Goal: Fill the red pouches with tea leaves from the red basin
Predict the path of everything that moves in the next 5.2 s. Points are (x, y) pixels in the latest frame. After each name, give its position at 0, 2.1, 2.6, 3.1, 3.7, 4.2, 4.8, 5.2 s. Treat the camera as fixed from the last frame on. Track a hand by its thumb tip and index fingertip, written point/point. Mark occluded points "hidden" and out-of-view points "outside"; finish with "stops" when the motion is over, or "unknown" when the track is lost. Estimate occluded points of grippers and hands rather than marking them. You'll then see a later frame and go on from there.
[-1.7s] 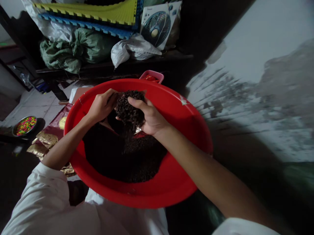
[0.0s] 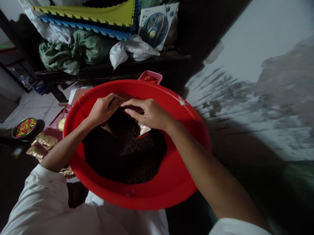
red tea pouch with gold label: (125, 117) (122, 110) (130, 97) (130, 89) (131, 82) (131, 79) (131, 83) (131, 85)
left hand: (117, 100)/(120, 102) (102, 112)/(105, 113) (101, 105)/(104, 105) (104, 101)/(103, 104) (103, 97)/(104, 98) (103, 90)/(98, 95) (103, 92)/(100, 97) (104, 93)/(101, 98)
right hand: (125, 111)/(120, 110) (135, 106)/(137, 111) (141, 100)/(139, 104) (143, 98)/(139, 99) (147, 87)/(146, 99) (154, 81)/(154, 97) (153, 83)/(153, 99) (151, 85)/(151, 100)

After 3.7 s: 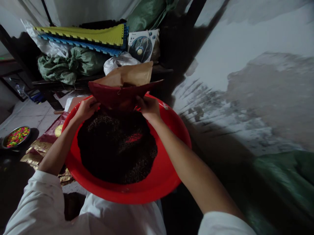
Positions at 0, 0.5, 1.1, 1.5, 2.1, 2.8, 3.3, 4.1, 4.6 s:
red tea pouch with gold label: (123, 91) (122, 90) (123, 92) (123, 94) (123, 93) (123, 111) (122, 108) (122, 110) (122, 112)
left hand: (99, 104)/(100, 105) (99, 98)/(95, 103) (99, 100)/(96, 105) (100, 101)/(97, 105) (99, 100)/(96, 104) (110, 108)/(109, 105) (99, 95)/(99, 93) (98, 94)/(97, 94) (102, 99)/(102, 96)
right hand: (136, 96)/(137, 106) (141, 91)/(142, 104) (141, 93)/(142, 106) (139, 94)/(140, 107) (140, 96)/(148, 107) (137, 99)/(136, 95) (145, 88)/(141, 86) (146, 88)/(144, 87) (142, 94)/(141, 92)

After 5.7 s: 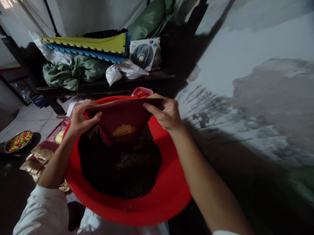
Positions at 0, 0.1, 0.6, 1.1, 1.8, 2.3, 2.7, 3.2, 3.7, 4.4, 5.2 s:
red tea pouch with gold label: (124, 122) (123, 123) (127, 126) (125, 132) (124, 132) (123, 132) (125, 132) (126, 131) stops
left hand: (103, 113)/(101, 110) (104, 114)/(102, 110) (108, 116)/(108, 113) (113, 121)/(115, 117) (115, 121)/(117, 117) (116, 122)/(117, 118) (115, 121)/(115, 116) (113, 117)/(112, 113) (110, 114)/(110, 111) stops
right hand: (143, 106)/(144, 105) (142, 107)/(144, 105) (142, 110)/(139, 111) (132, 115)/(126, 115) (128, 117)/(122, 118) (126, 118)/(120, 119) (129, 115)/(123, 116) (136, 112)/(129, 112) (138, 110)/(132, 110) (138, 111)/(133, 111) (137, 111)/(134, 113)

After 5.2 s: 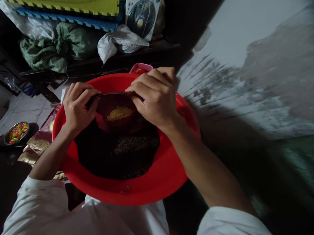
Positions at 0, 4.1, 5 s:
red tea pouch with gold label: (49, 128) (49, 128) (40, 132)
right hand: (131, 89)/(127, 93) (126, 180)/(119, 171) (131, 176)/(120, 167)

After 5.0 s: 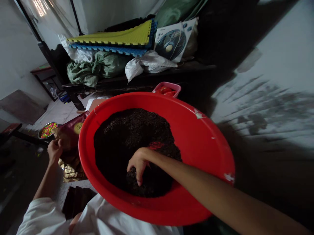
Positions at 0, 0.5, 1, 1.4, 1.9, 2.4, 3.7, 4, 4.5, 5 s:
red tea pouch with gold label: (72, 130) (47, 99) (121, 120) (121, 121) (122, 121) (121, 125) (121, 125) (119, 125) (120, 124) (122, 122)
handful of dark tea leaves: (133, 174) (140, 162) (156, 147) (157, 145) (147, 133) (146, 113) (148, 109) (148, 110) hidden hidden
left hand: (60, 140)/(59, 143) (6, 109)/(5, 108) (102, 95)/(98, 93) (142, 144)/(136, 134) (135, 134)/(135, 135) (141, 128)/(142, 130) (138, 124)/(139, 125) (135, 122)/(138, 117) (134, 117)/(136, 111) (129, 114)/(133, 106)
right hand: (145, 191)/(134, 180) (148, 178)/(139, 168) (149, 159)/(150, 153) (151, 158)/(156, 152) (147, 145)/(145, 139) (137, 119)/(139, 116) (138, 114)/(139, 114) (139, 114)/(138, 112) (143, 112)/(139, 102) (144, 109)/(142, 93)

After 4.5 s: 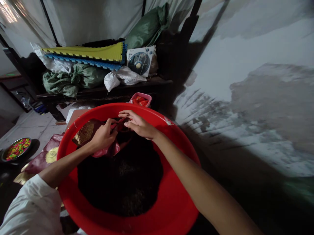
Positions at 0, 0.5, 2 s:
red tea pouch with gold label: (103, 138) (105, 136) (111, 130)
left hand: (117, 130)/(118, 123) (111, 127)/(114, 119) (107, 121)/(109, 114)
right hand: (124, 125)/(119, 115) (125, 122)/(121, 107) (123, 123)/(120, 118)

